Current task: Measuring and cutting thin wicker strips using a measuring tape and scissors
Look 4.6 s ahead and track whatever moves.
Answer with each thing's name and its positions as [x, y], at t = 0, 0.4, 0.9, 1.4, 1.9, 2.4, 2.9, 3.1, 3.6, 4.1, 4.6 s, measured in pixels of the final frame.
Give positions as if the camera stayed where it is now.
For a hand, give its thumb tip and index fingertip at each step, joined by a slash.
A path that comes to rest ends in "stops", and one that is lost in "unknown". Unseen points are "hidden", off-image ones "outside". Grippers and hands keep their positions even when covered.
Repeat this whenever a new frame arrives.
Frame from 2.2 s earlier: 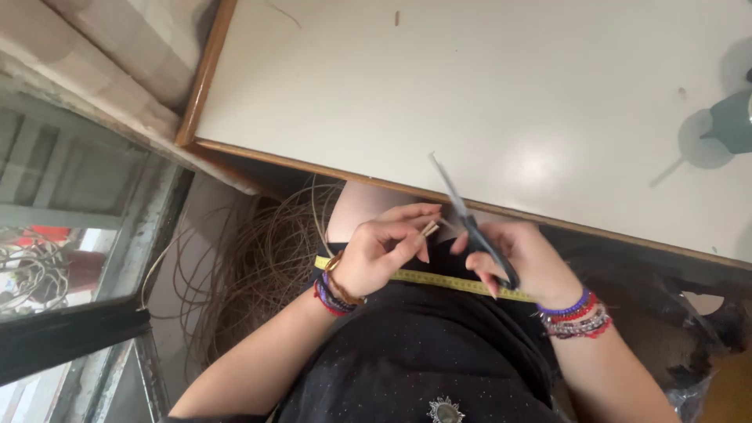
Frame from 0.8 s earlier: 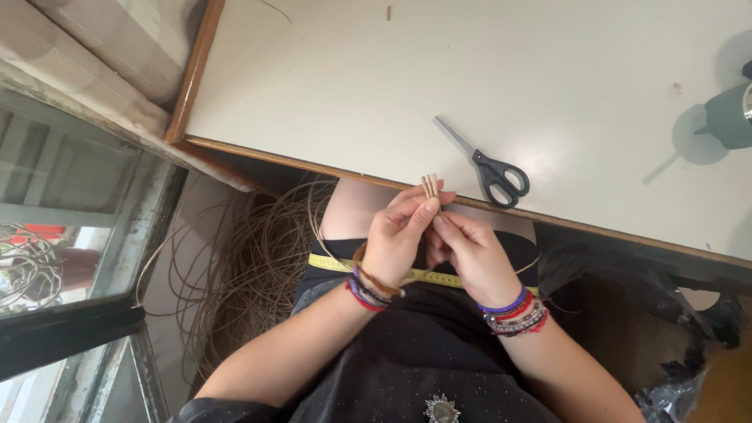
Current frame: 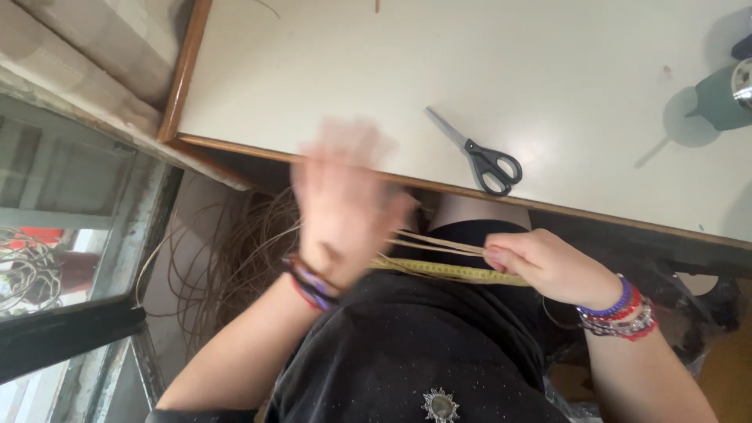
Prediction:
bundle of cut wicker strips: [435, 243] [428, 234] [366, 255] [395, 230] [404, 224] [446, 238] [465, 249] [444, 243] [460, 248] [418, 241] [402, 234]
left hand: [408, 196]/[388, 137] [399, 239]/[408, 236] [480, 288]/[460, 269] [350, 230]/[338, 240] [368, 234]/[367, 232] [428, 252]/[422, 252] [464, 270]/[456, 236] [412, 254]/[419, 248] [433, 263]/[437, 241] [374, 246]/[401, 222] [368, 245]/[370, 242]
right hand: [491, 254]/[506, 273] [523, 251]/[532, 263] [481, 268]/[501, 277] [551, 244]/[575, 262] [542, 245]/[559, 261] [505, 247]/[509, 256] [482, 257]/[503, 263] [513, 251]/[519, 259] [480, 249]/[470, 253] [498, 251]/[487, 243] [504, 246]/[495, 246]

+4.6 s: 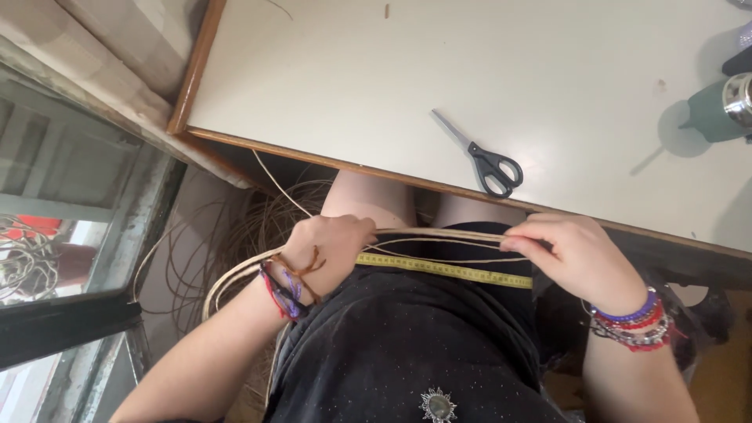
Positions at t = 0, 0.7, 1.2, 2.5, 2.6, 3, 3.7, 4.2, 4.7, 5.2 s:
black-handled scissors: [478, 153] [478, 153] [478, 153] [478, 153] [478, 153] [478, 153] [478, 153] [479, 149] [437, 214] [441, 223]
bundle of cut wicker strips: [405, 231] [417, 235] [408, 226] [406, 236] [440, 248] [419, 245] [454, 230] [403, 207] [391, 195] [409, 228]
long thin wicker strand: hidden hidden hidden hidden hidden hidden [494, 222] [472, 195] [467, 173] [484, 193]
left hand: [372, 242]/[374, 239] [362, 248]/[405, 229] [360, 230]/[370, 232] [388, 244]/[375, 241] [443, 262]/[426, 245] [400, 243]/[389, 246] [445, 235]/[431, 250] [399, 216]/[393, 234] [385, 207]/[381, 219] [401, 239]/[395, 264]
right hand: [506, 246]/[497, 246] [496, 242]/[486, 245] [517, 239]/[507, 244] [486, 246]/[480, 250] [457, 254]/[454, 256] [497, 247]/[504, 266] [487, 202]/[481, 193] [501, 182]/[498, 149] [445, 246]/[428, 245] [453, 251]/[442, 264]

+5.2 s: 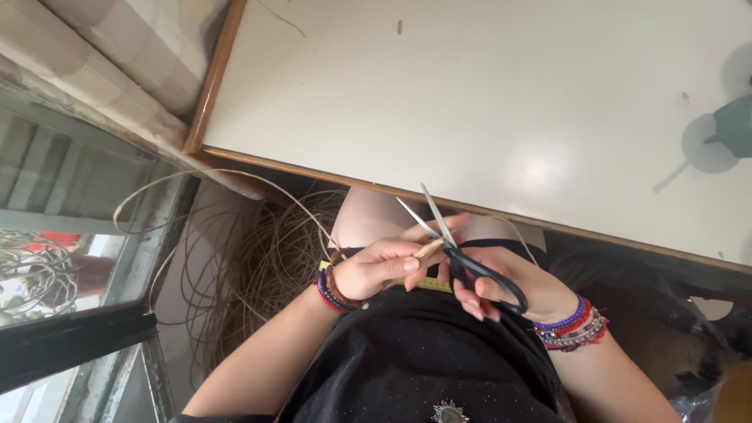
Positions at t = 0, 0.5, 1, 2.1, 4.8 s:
black-handled scissors: [457, 255] [485, 201] [488, 176] stops
bundle of cut wicker strips: [423, 253] [416, 236] [423, 230] [434, 223] [476, 273]
long thin wicker strand: [499, 217] [473, 236] [476, 233] [448, 212] hidden
left hand: [415, 264]/[408, 289] [411, 246]/[409, 272] [419, 241]/[422, 270] [462, 237]/[457, 247] [487, 287]/[465, 275]
right hand: [468, 280]/[456, 289] [485, 247]/[484, 211] [468, 231]/[457, 222] [464, 239]/[472, 264] [485, 277]/[507, 281]

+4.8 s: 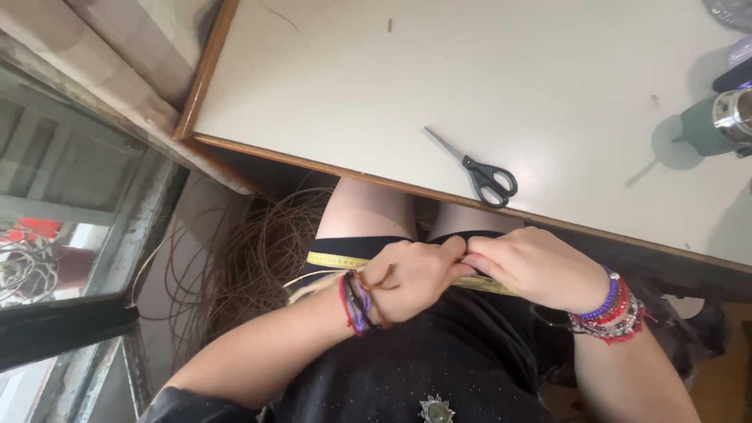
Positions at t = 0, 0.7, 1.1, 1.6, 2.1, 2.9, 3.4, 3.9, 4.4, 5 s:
bundle of cut wicker strips: [461, 261] [328, 261] [392, 207] [445, 242] [408, 232] [449, 247] [428, 243] [405, 233] [411, 237] [434, 244]
left hand: [471, 273]/[450, 262] [447, 253]/[433, 239] [363, 220]/[366, 223] [437, 250]/[422, 250] [362, 247]/[406, 229] [444, 251]/[430, 250] [406, 246]/[417, 228] [371, 235]/[362, 226] [369, 241]/[360, 241] [416, 249]/[418, 241]
right hand: [469, 265]/[490, 269] [453, 248]/[452, 248] [512, 237]/[503, 230] [467, 246]/[464, 247] [487, 251]/[498, 254] [472, 252]/[458, 246] [472, 254]/[478, 256] [505, 244]/[493, 242] [495, 245]/[509, 253] [471, 245]/[483, 263]

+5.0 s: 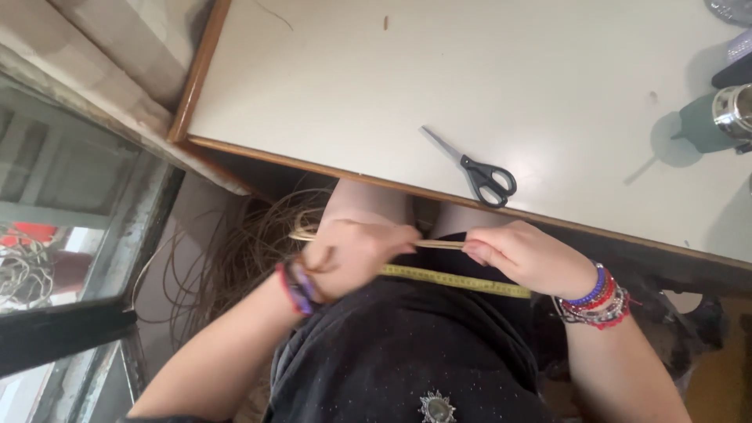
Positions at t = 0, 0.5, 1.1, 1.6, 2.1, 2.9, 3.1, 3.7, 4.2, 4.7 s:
black-handled scissors: [470, 166] [470, 166] [470, 166] [473, 167] [476, 161] [440, 241] [444, 244] [491, 154] [489, 145] [489, 145]
bundle of cut wicker strips: [432, 243] [380, 233] [333, 277] [397, 221] [375, 228] [409, 238] [417, 243] [417, 228] [354, 215] hidden
yellow measuring tape: [421, 275] [421, 275] [421, 275] [421, 275] [421, 275] [421, 275] [421, 275] [421, 275] [421, 275] [404, 266]
long thin wicker strand: hidden hidden hidden [453, 212] [439, 213] [488, 219] [487, 217] [479, 219] [404, 214] [387, 227]
left hand: [415, 248]/[416, 241] [296, 230]/[304, 223] [450, 251]/[437, 250] [394, 231]/[386, 242] [371, 224]/[361, 248] [402, 235]/[385, 260] [409, 246]/[396, 273] [411, 236]/[406, 262] [352, 225]/[350, 249] [334, 266]/[330, 247]
right hand: [470, 244]/[482, 261] [481, 241]/[495, 261] [456, 235]/[447, 243] [500, 189]/[493, 156] [491, 192]/[490, 163] [438, 280]/[433, 266] [445, 276]/[442, 274] [505, 181]/[506, 153] [431, 228]/[418, 221] [404, 241]/[398, 260]

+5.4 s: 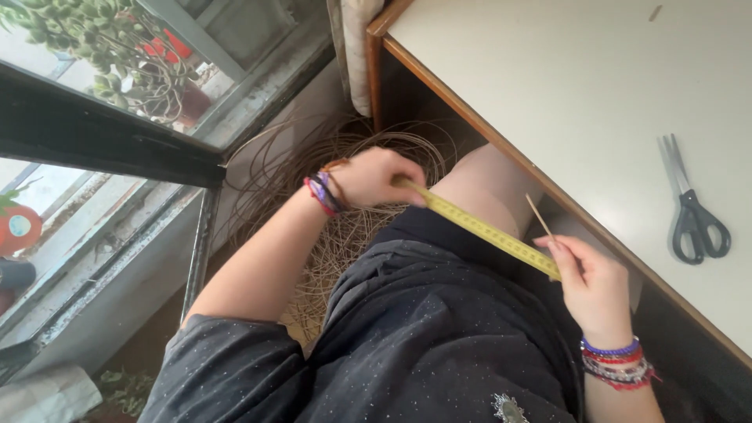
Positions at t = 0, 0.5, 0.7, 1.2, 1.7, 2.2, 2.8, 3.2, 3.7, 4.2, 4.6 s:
yellow measuring tape: [484, 230] [484, 220] [480, 213] [476, 212] [461, 231] [446, 248] [499, 279] [467, 265] [518, 295] stops
long thin wicker strand: [539, 219] [489, 217] [484, 210] [480, 214] [468, 233] [457, 251] [519, 279] [466, 258] [543, 297] stops
left hand: [426, 204]/[419, 197] [468, 209]/[469, 200] [476, 212]/[477, 202] [437, 161]/[439, 160] [372, 138]/[368, 141] [548, 296]/[532, 293] [438, 204]/[427, 203] [583, 340]/[560, 331] [474, 239]/[458, 233] [445, 210]/[437, 213] [453, 216]/[445, 218]
right hand: [555, 249]/[541, 242] [514, 242]/[515, 245] [501, 237]/[503, 238] [523, 258]/[515, 253] [588, 331]/[574, 336] [553, 310]/[542, 317] [624, 369]/[609, 377] [583, 341]/[570, 349] [626, 363]/[616, 358] [638, 379]/[624, 377] [647, 389]/[631, 384]

